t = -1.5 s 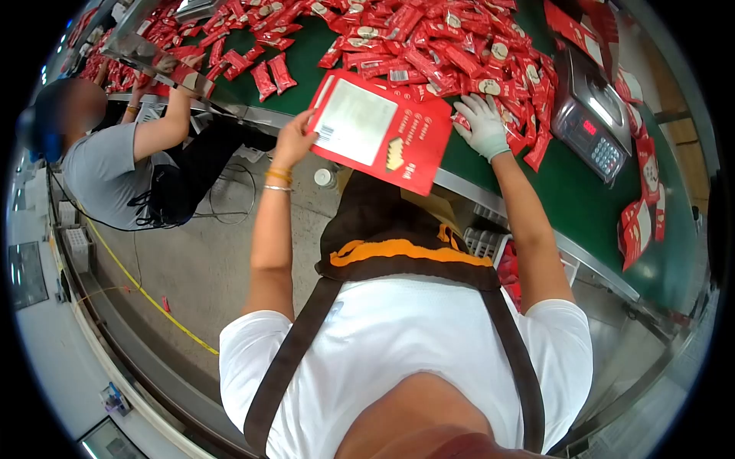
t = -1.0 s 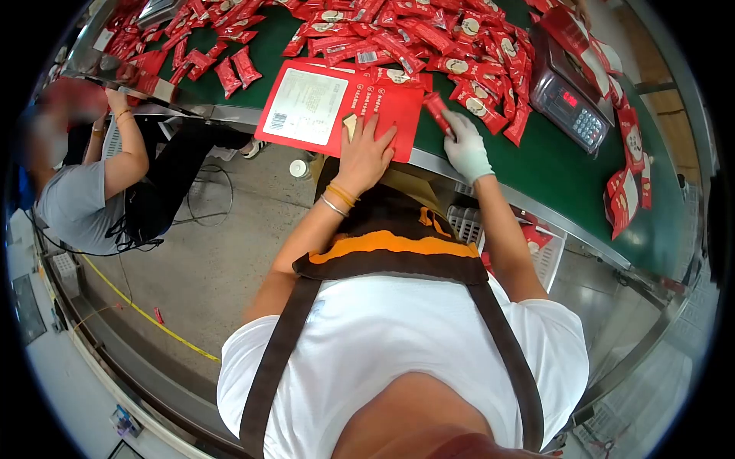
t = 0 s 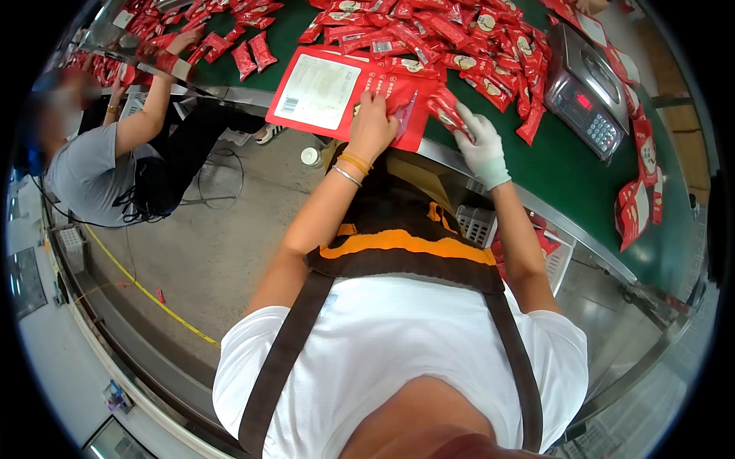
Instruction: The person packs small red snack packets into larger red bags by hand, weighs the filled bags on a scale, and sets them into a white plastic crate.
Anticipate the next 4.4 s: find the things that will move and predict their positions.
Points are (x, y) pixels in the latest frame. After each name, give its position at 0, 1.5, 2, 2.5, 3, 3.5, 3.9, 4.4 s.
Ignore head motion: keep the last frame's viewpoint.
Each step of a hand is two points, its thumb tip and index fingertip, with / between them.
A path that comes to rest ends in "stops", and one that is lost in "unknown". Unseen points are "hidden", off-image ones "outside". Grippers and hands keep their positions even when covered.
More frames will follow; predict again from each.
small red snack packets: hidden (418, 62) (412, 60) (416, 63) (447, 123) hidden hidden hidden
small red snack packets: (531, 124) (531, 124) (531, 124) (531, 124) (531, 124) (531, 124) (529, 107) (531, 95)
left hand: (390, 111)/(384, 103) (353, 73)/(343, 47) (359, 75)/(348, 49) (360, 75)/(349, 50) (357, 73)/(347, 50) (364, 69)/(354, 44) (355, 75)/(348, 53) (354, 78)/(351, 59)
right hand: (458, 129)/(458, 102) (378, 108)/(369, 101) (417, 43)/(420, 29) (433, 79)/(416, 54) (459, 145)/(459, 119) (370, 101)/(362, 96) (519, 111)/(541, 107) (534, 103)/(545, 87)

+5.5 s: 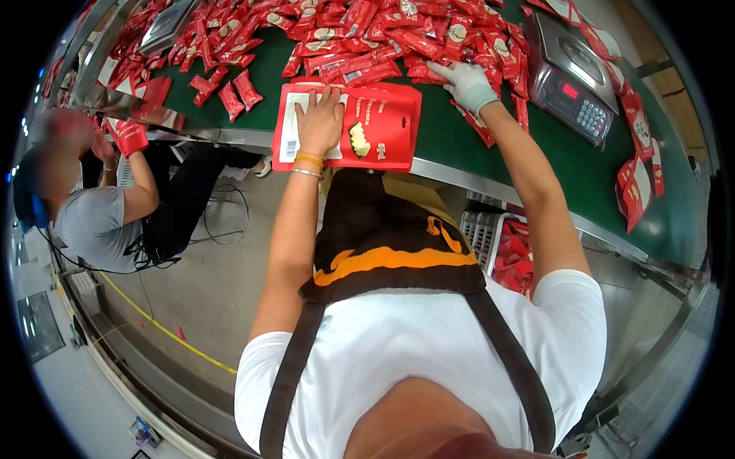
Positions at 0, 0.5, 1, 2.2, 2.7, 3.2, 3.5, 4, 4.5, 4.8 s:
large red bag with white label: (348, 125) (345, 125) (347, 126) (345, 127) (340, 126) (337, 125) (342, 120) (559, 43) (590, 74) (590, 74)
small red snack packets: (431, 73) (416, 124) hidden hidden hidden hidden hidden hidden hidden hidden
left hand: (339, 103)/(335, 86) (340, 102)/(332, 82) (342, 104)/(334, 81) (342, 105)/(339, 83) (342, 101)/(337, 80) (363, 92)/(357, 80) (374, 89)/(373, 79) (417, 130)/(416, 107) (411, 148)/(405, 124) (410, 147)/(406, 124)
right hand: (446, 84)/(429, 60) (414, 132)/(407, 108) (371, 130)/(365, 115) (451, 121)/(456, 107) (372, 134)/(365, 124) (355, 130)/(352, 120) (409, 105)/(410, 93) (572, 71)/(576, 69) (590, 152)/(576, 148) (566, 163)/(558, 162)

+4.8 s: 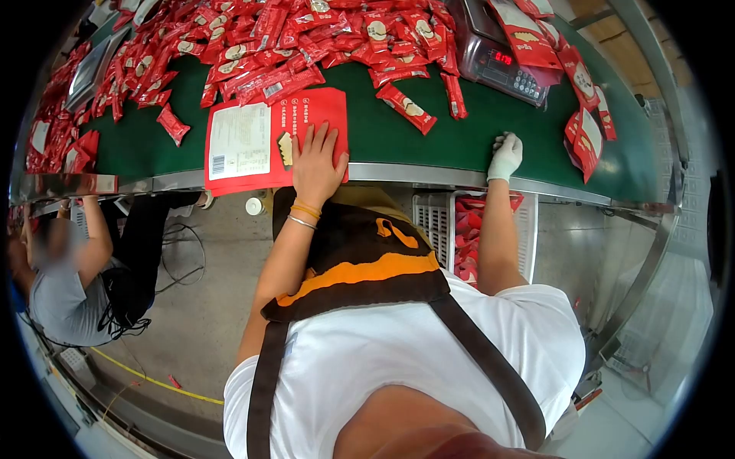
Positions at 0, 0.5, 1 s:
right hand: (510, 130)/(501, 130) (520, 104)/(508, 107) (535, 56)/(536, 57)

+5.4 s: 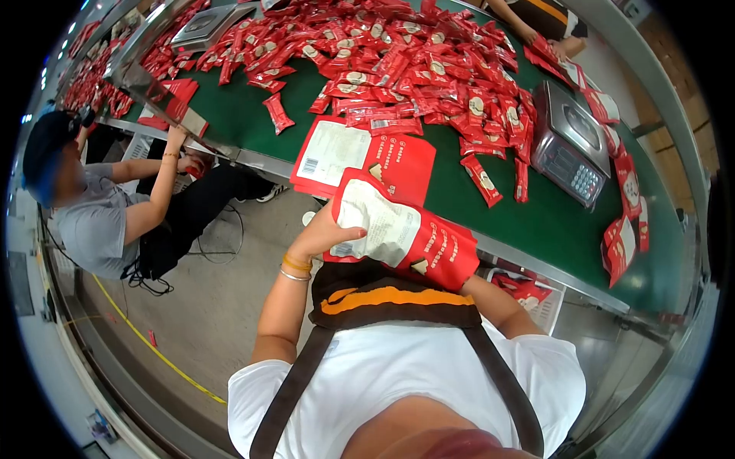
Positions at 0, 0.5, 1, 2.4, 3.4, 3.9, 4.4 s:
large red bag with white label: (402, 229) (407, 216) (393, 188) (394, 177) stops
small red snack packets: hidden hidden hidden hidden (382, 120) (498, 161) hidden
left hand: (363, 227)/(363, 193) (369, 208)/(367, 181) (349, 177)/(345, 156) (369, 162)/(357, 127) (388, 168)/(388, 145) stops

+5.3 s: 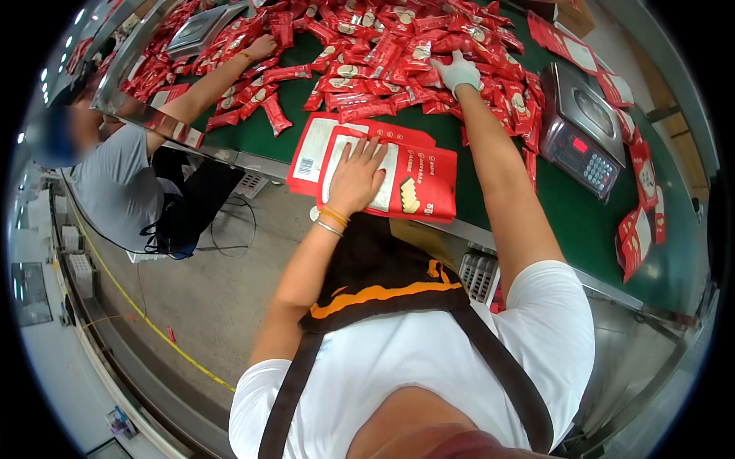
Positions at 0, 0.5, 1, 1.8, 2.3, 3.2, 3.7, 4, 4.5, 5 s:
large red bag with white label: (388, 176) (387, 176) (386, 175) (388, 174) (384, 173) (382, 167) (579, 106) (604, 133) stops
small red snack packets: (436, 76) (426, 72) (420, 57) (465, 195) hidden hidden hidden hidden hidden hidden
left hand: (382, 168)/(384, 142) (381, 167)/(383, 142) (381, 166)/(383, 141) (381, 166)/(383, 140) (385, 170)/(381, 138) (419, 131)/(416, 123) (434, 185)/(434, 164) (433, 185)/(430, 164) (429, 185)/(431, 173) (429, 184)/(430, 176)
right hand: (435, 59)/(457, 53) (428, 77)/(430, 65) (433, 61)/(418, 44) (469, 200)/(471, 190) (409, 168)/(398, 164) (454, 167)/(462, 141) (596, 138)/(597, 133) (622, 159)/(611, 152) (583, 230)/(571, 217) (607, 199)/(587, 191)

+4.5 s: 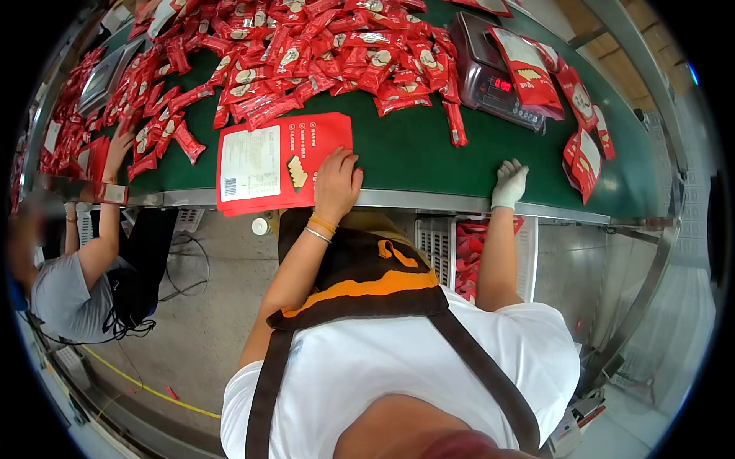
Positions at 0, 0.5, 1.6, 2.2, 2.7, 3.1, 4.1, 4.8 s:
large red bag with white label: (526, 71) (526, 71) (477, 315) hidden hidden hidden hidden hidden
small red snack packets: (455, 123) (455, 123) (455, 123) (455, 123) (387, 140) (389, 103) (422, 145) (378, 156)
left hand: (357, 167)/(356, 154) (357, 166)/(356, 157) (359, 168)/(359, 160) (338, 184)/(332, 159) (335, 183)/(328, 161) (334, 153)/(314, 144) (322, 159)/(317, 156) (326, 163)/(321, 165)
right hand: (528, 165)/(513, 156) (546, 129)/(523, 126) (458, 299)/(456, 301) (485, 201)/(482, 196) (397, 134)/(391, 114) (395, 96)/(388, 69) (437, 159)/(434, 136) (399, 169)/(387, 147)

